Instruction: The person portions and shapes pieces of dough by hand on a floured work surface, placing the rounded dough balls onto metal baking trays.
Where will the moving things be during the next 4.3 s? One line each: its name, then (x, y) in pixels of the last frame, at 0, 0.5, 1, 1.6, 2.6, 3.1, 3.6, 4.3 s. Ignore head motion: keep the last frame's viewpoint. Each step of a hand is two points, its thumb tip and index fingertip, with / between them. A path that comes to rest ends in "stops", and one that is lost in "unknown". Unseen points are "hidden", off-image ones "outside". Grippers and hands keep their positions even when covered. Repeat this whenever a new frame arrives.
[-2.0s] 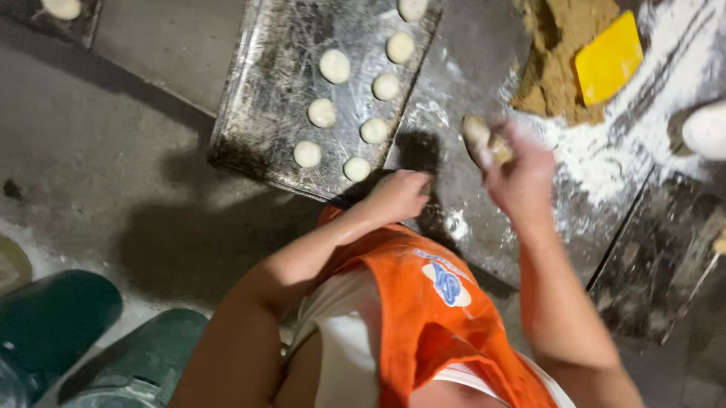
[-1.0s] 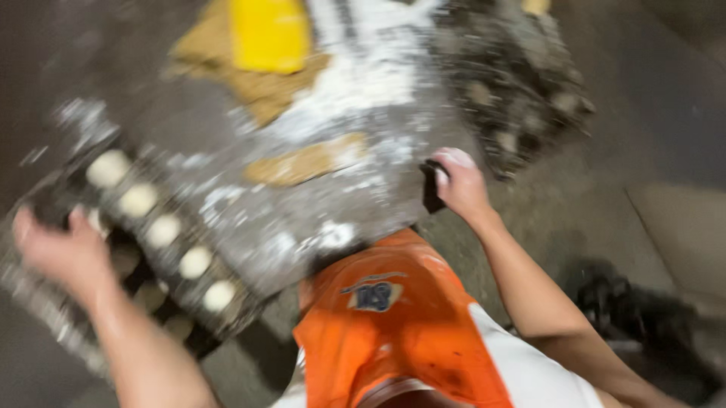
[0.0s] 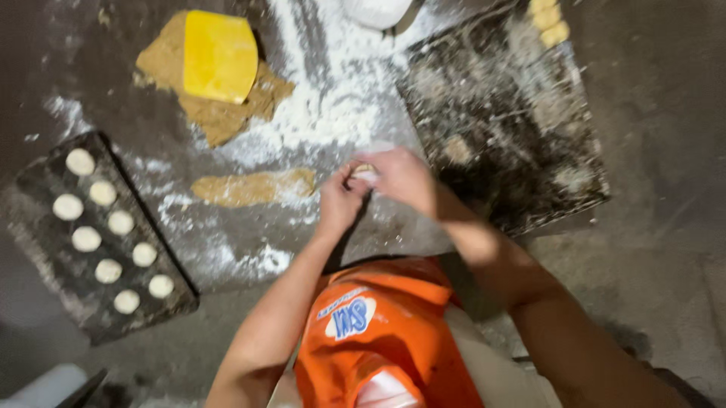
pale dough piece: (362, 173) (296, 187) (335, 218) hidden (330, 228) (221, 244) (160, 242) (236, 232)
pale dough piece: hidden (335, 179) (369, 160) (415, 136) stops
brown dough strip: (253, 188) (253, 188) (253, 188) (253, 188) (253, 188) (253, 188) (209, 195) (157, 231)
left hand: (367, 184)/(358, 161) (297, 192)/(301, 181) (328, 228)/(327, 209) (296, 258)/(296, 240) (312, 224)/(308, 218) (222, 254)/(220, 241) (156, 253)/(144, 233) (236, 235)/(233, 219)
right hand: (371, 174)/(362, 156) (334, 181)/(330, 174) (351, 152)/(377, 134) (310, 186)/(323, 152) (325, 230)/(327, 217) (303, 129)/(297, 126) (246, 209)/(239, 189) (221, 248)/(215, 231)

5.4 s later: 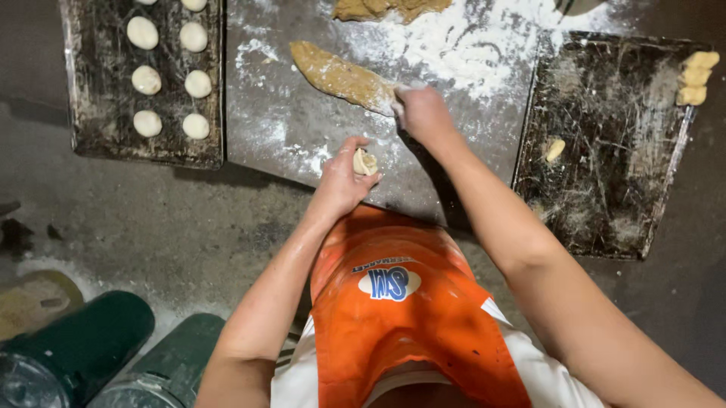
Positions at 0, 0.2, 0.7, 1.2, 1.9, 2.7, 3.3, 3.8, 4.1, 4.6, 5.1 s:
pale dough piece: (365, 162) (362, 159) (426, 140) (406, 143) (384, 148) (354, 126) outside stops
pale dough piece: (555, 150) (555, 150) (555, 150) (555, 150) (555, 150) (555, 150) (555, 150) (555, 150) (555, 150) (480, 155) (480, 170)
brown dough strip: (344, 79) (372, 90) stops
left hand: (379, 175)/(366, 147) (379, 169)/(367, 145) (456, 149)/(448, 132) (427, 130)/(427, 148) (367, 137)/(372, 126) (278, 141)/(287, 135) (137, 115)/(136, 101) (121, 6)/outside (226, 10)/outside (511, 162)/(511, 137) (496, 176)/(505, 151)
right hand: (394, 104)/(398, 99) (415, 88)/(417, 83) (467, 163)/(453, 133) (498, 135)/(497, 115) (376, 154)/(372, 138) (320, 114)/(329, 105) (155, 41)/(141, 31) (424, 186)/(428, 168) (544, 196)/(552, 184) (538, 140)/(536, 133) (553, 107)/(616, 82)

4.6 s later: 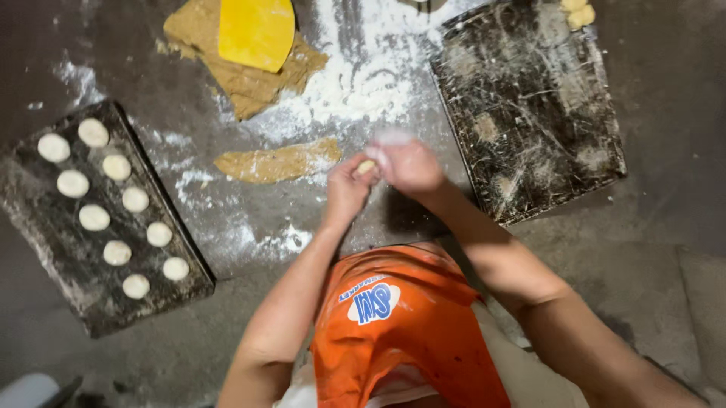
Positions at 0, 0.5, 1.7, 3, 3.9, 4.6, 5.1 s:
pale dough piece: (365, 168) (375, 178) (379, 185) (250, 231) (273, 179) (307, 157) (251, 183)
brown dough strip: (278, 162) (278, 162) (278, 162) (226, 148) (251, 143) (251, 143) (241, 130)
left hand: (378, 170)/(370, 148) (372, 187)/(366, 164) (369, 192)/(371, 177) (250, 245)/(236, 241) (270, 194)/(267, 179) (315, 173)/(294, 142) (265, 180)/(245, 171)
right hand: (372, 150)/(372, 143) (375, 115)/(411, 72) (392, 146)/(388, 130) (248, 154)/(248, 142) (239, 208)/(235, 181) (334, 121)/(330, 91) (282, 122)/(272, 120)

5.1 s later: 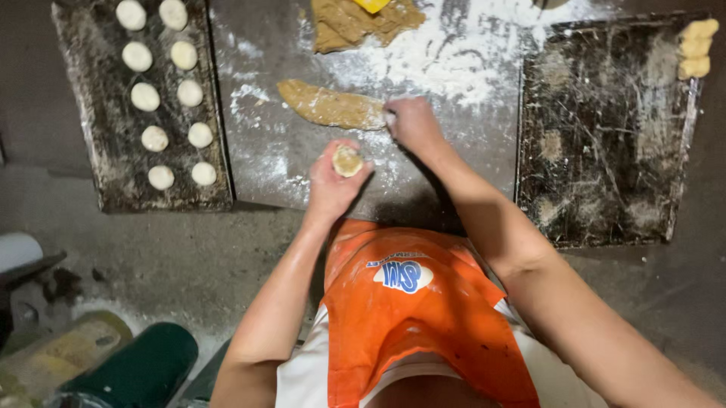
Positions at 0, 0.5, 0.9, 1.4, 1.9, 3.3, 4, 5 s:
pale dough piece: (347, 161) (444, 148) (488, 152) (363, 175) (347, 178) (94, 167) stops
left hand: (368, 164)/(355, 149) (470, 152)/(464, 142) (511, 169)/(507, 149) (355, 182)/(352, 167) (329, 174)/(334, 163) (223, 207)/(224, 192) (475, 183)/(489, 169) (454, 143)/(463, 117)
right hand: (392, 115)/(382, 110) (481, 166)/(482, 131) (491, 207)/(503, 162) (361, 177)/(366, 166) (359, 175)/(347, 165) (178, 174)/(157, 170) (613, 97)/(621, 84) (480, 89)/(530, 41)

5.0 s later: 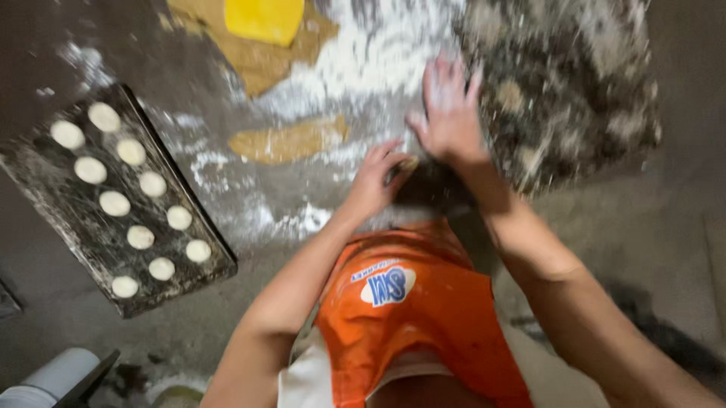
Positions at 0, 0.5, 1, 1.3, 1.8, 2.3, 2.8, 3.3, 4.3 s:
pale dough piece: (406, 164) (399, 175) (393, 185) (390, 191) (354, 206) (282, 229) (249, 218) (261, 193) (262, 181)
brown dough strip: (288, 139) (288, 139) (288, 139) (288, 139) (288, 139) (288, 139) (233, 149) (245, 127) (245, 127)
left hand: (400, 170)/(399, 147) (341, 228)/(344, 213) (357, 228)/(360, 214) (375, 194)/(377, 184) (340, 201)/(336, 191) (284, 231)/(278, 219) (250, 223)/(237, 213) (266, 207)/(259, 190) (278, 187)/(271, 181)
right hand: (405, 116)/(433, 61) (368, 153)/(387, 114) (363, 157)/(378, 123) (396, 143)/(397, 124) (359, 215)/(358, 198) (315, 119)/(315, 110) (275, 163)/(264, 142) (271, 208)/(267, 189) (260, 191)/(240, 145)

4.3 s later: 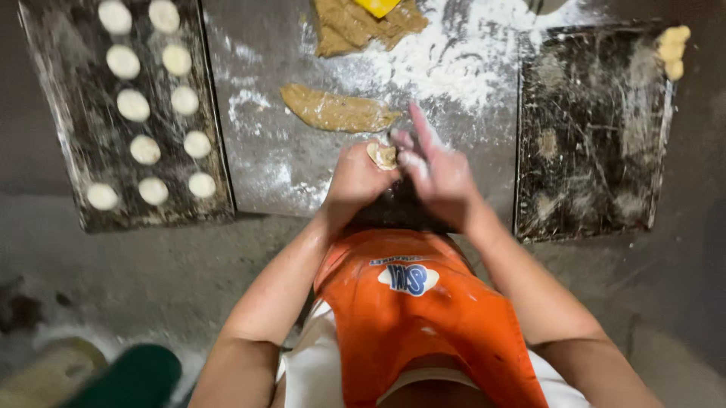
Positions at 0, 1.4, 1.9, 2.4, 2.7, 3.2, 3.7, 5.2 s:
pale dough piece: (382, 155) (407, 150) (389, 157) (376, 162) (347, 154) (289, 138) (101, 159) (101, 159)
left hand: (406, 165)/(397, 157) (437, 155)/(424, 146) (384, 165)/(380, 146) (349, 165)/(359, 149) (318, 180)/(324, 180) (300, 195)/(302, 187) (193, 227)/(191, 217) (531, 157)/(533, 124)
right hand: (401, 162)/(402, 115) (432, 175)/(418, 148) (388, 163)/(391, 148) (392, 158)/(381, 143) (371, 109)/(380, 85) (268, 141)/(271, 131) (112, 181)/(101, 174) (657, 75)/(650, 79)

